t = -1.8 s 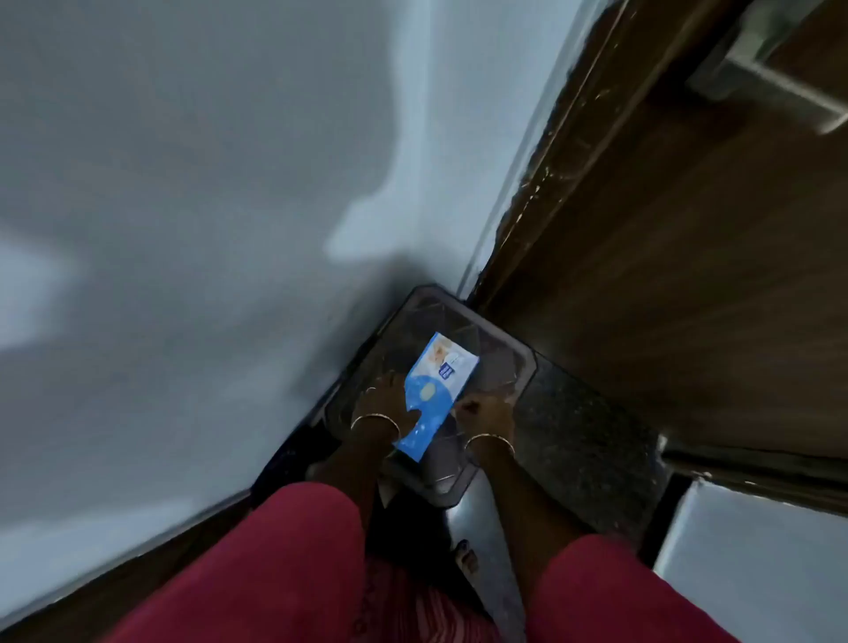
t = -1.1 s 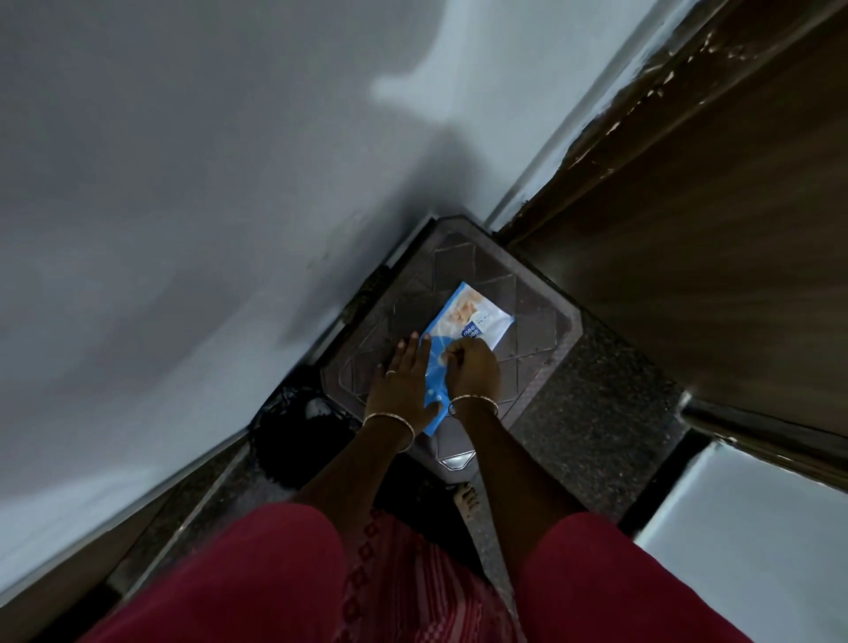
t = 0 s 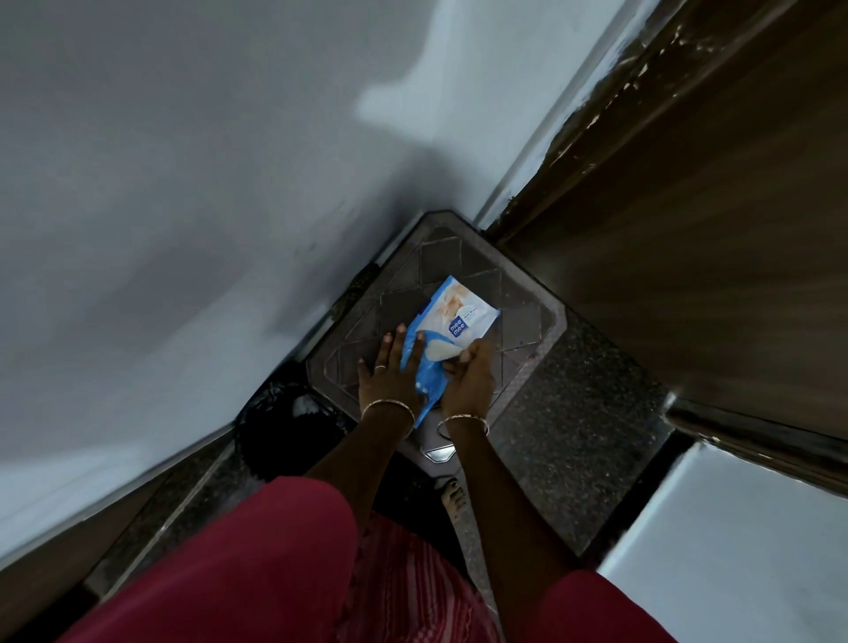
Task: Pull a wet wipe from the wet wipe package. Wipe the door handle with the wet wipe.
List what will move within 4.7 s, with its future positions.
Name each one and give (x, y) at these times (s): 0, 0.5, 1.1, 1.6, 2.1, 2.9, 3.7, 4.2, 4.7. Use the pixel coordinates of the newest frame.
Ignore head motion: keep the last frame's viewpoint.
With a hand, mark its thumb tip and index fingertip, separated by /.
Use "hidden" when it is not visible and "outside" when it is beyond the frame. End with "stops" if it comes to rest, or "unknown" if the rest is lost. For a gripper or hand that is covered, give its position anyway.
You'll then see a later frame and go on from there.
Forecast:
white wet wipe: (444, 350) (435, 355) (452, 345) (484, 347) (551, 359) outside outside outside outside
left hand: (428, 388)/(419, 329) (422, 402)/(419, 341) (423, 399)/(419, 340) (421, 398)/(420, 339) (424, 400)/(418, 338) outside outside outside outside
right hand: (453, 356)/(448, 347) (454, 349)/(450, 346) (480, 335)/(473, 333) (521, 349)/(521, 336) (587, 353)/(587, 353) outside outside outside outside

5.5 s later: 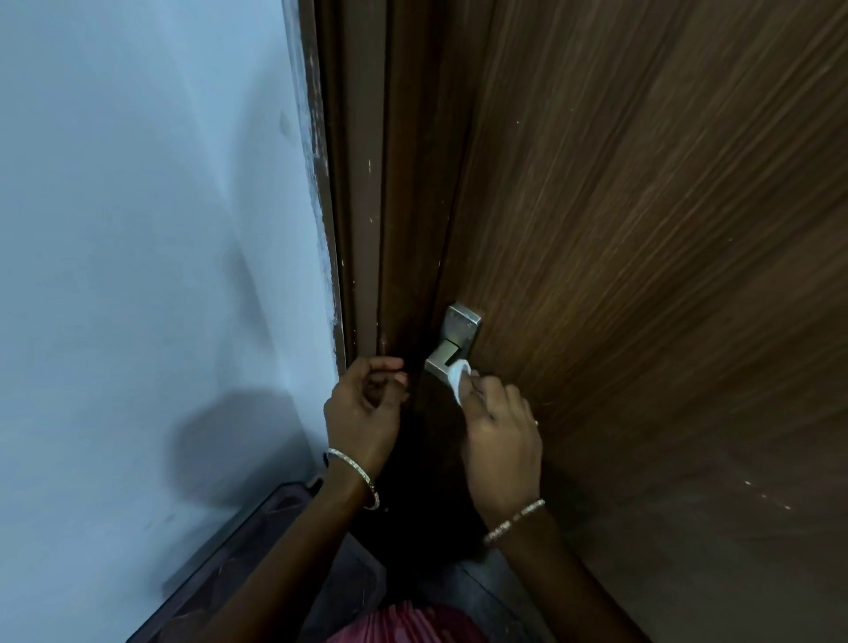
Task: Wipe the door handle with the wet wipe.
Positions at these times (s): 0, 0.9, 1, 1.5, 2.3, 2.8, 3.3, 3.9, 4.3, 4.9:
white wet wipe: (458, 381) (448, 338) (444, 341) (425, 340) (453, 341) (451, 351) (441, 349) (438, 358) (447, 391) (470, 421)
left hand: (395, 376)/(403, 365) (426, 381)/(444, 372) (429, 381)/(445, 374) (420, 375)/(429, 371) (433, 319)/(431, 304) (445, 334)/(449, 337) (429, 328)/(437, 344) (435, 336)/(442, 347) (443, 376)/(451, 377) (480, 416)/(489, 413)
right hand: (472, 419)/(467, 376) (463, 373)/(460, 343) (458, 381)/(456, 359) (438, 376)/(431, 342) (491, 409)/(484, 390) (493, 409)/(487, 389) (493, 408)/(489, 388) (496, 410)/(489, 394) (498, 411)/(492, 391) (479, 426)/(493, 394)

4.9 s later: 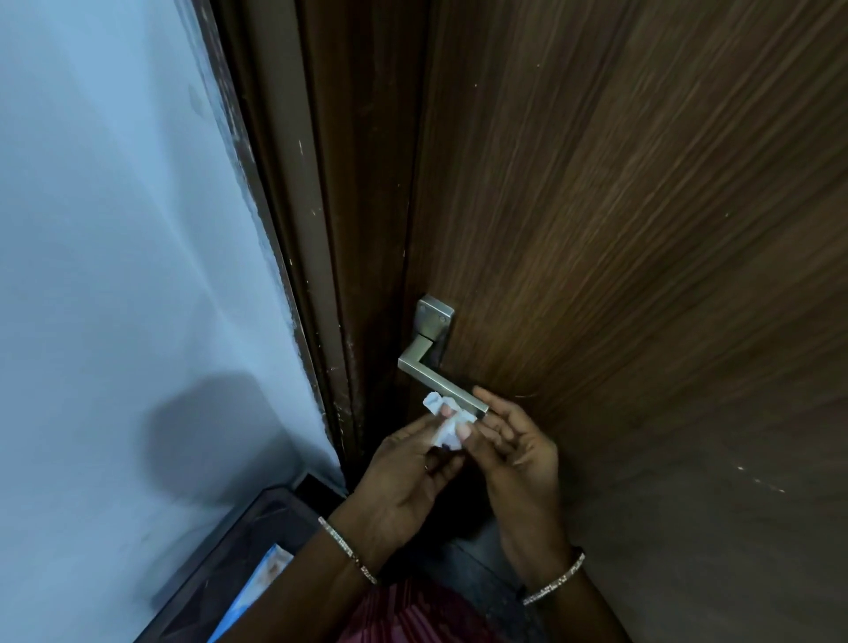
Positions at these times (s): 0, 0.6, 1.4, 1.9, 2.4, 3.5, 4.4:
white wet wipe: (449, 422) (434, 379) (433, 369) (427, 366) (418, 327) (409, 334) (448, 304)
left hand: (459, 416)/(468, 411) (385, 379)/(397, 355) (378, 387)/(397, 357) (399, 371)/(406, 342) (397, 329)/(400, 311) (392, 327)/(409, 325) (439, 325)/(443, 301)
right hand: (459, 427)/(472, 390) (446, 374)/(434, 353) (437, 357)/(439, 351) (438, 354)/(438, 355) (465, 368)/(454, 352) (465, 403)/(457, 385) (470, 407)/(459, 383)

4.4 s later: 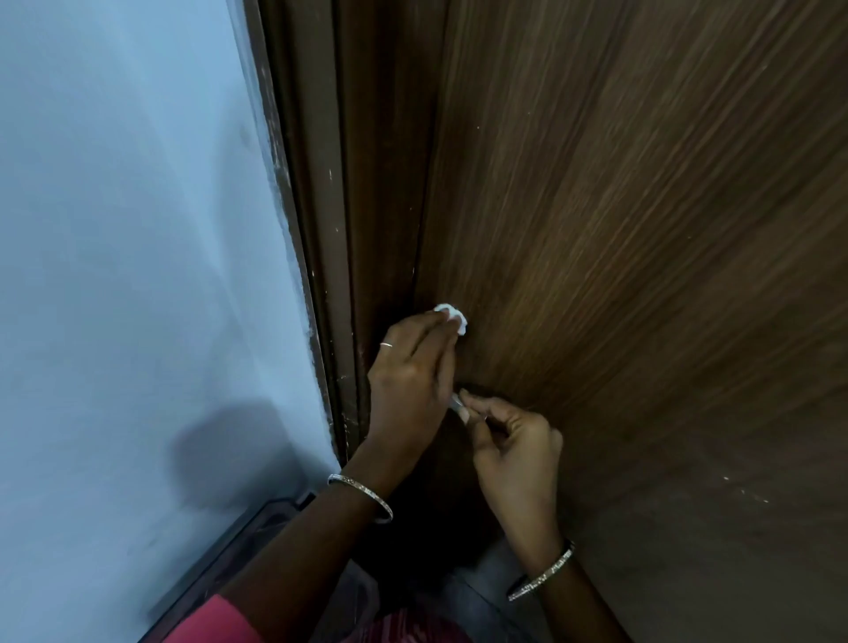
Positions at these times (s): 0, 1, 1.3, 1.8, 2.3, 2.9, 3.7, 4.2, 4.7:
white wet wipe: (453, 317) (468, 323) (439, 306) (429, 331) (427, 304) (425, 306) (413, 347) (410, 354) (445, 370)
left hand: (445, 336)/(448, 314) (463, 336)/(463, 320) (425, 326)/(432, 301) (423, 330)/(419, 315) (425, 327)/(429, 312) (426, 326)/(427, 311) (423, 376)/(416, 354) (424, 375)/(417, 355) (437, 386)/(438, 375)

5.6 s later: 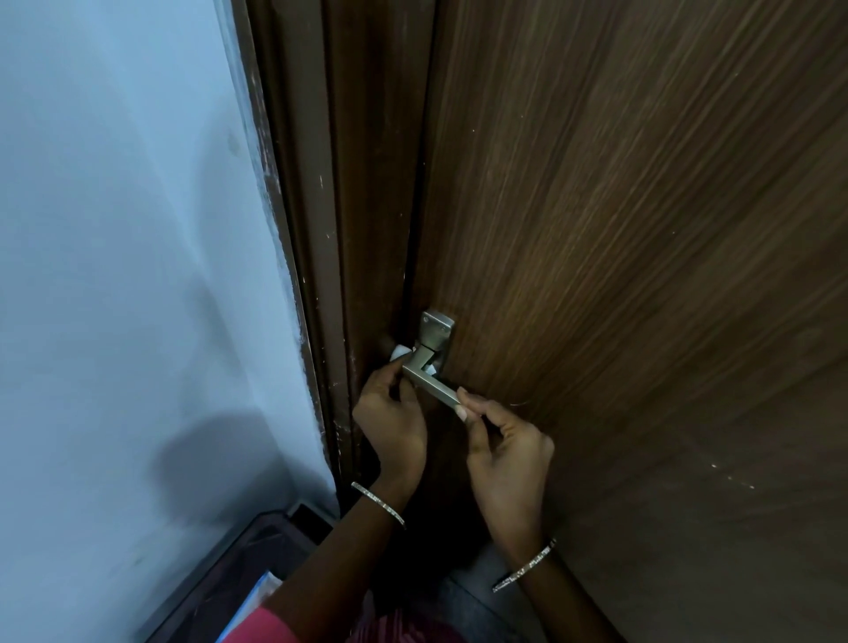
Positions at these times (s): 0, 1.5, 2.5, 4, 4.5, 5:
white wet wipe: (404, 355) (392, 355) (406, 359) (453, 392) (460, 408) (440, 400)
left hand: (401, 378)/(405, 353) (379, 391)/(385, 352) (399, 348)/(398, 333) (464, 427)/(476, 391) (415, 349)/(411, 382) (421, 359)/(419, 379)
right hand: (468, 413)/(462, 389) (467, 410)/(460, 393) (459, 415)/(459, 396) (458, 429)/(473, 366) (469, 415)/(462, 398) (453, 424)/(453, 387)

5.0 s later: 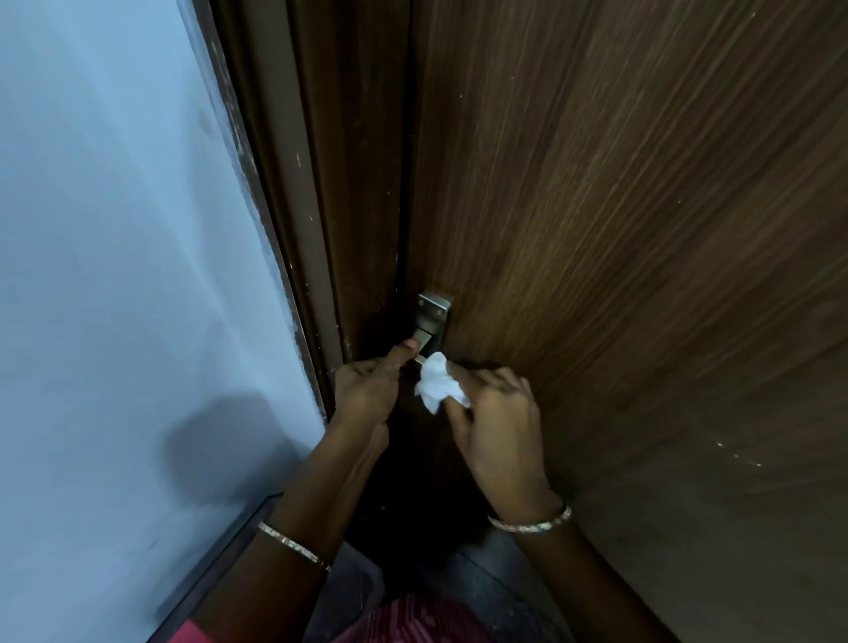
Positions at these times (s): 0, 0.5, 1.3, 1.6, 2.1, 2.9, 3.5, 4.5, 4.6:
white wet wipe: (437, 383) (423, 378) (485, 398) (482, 416) (439, 387) (449, 321) (452, 340) (443, 315) (451, 335)
right hand: (452, 407)/(451, 370) (441, 393)/(443, 355) (473, 388)/(458, 387) (461, 410)/(453, 397) (431, 369)/(423, 361) (439, 311)/(442, 313) (448, 334)/(447, 329) (440, 336)/(442, 296) (450, 345)/(449, 315)

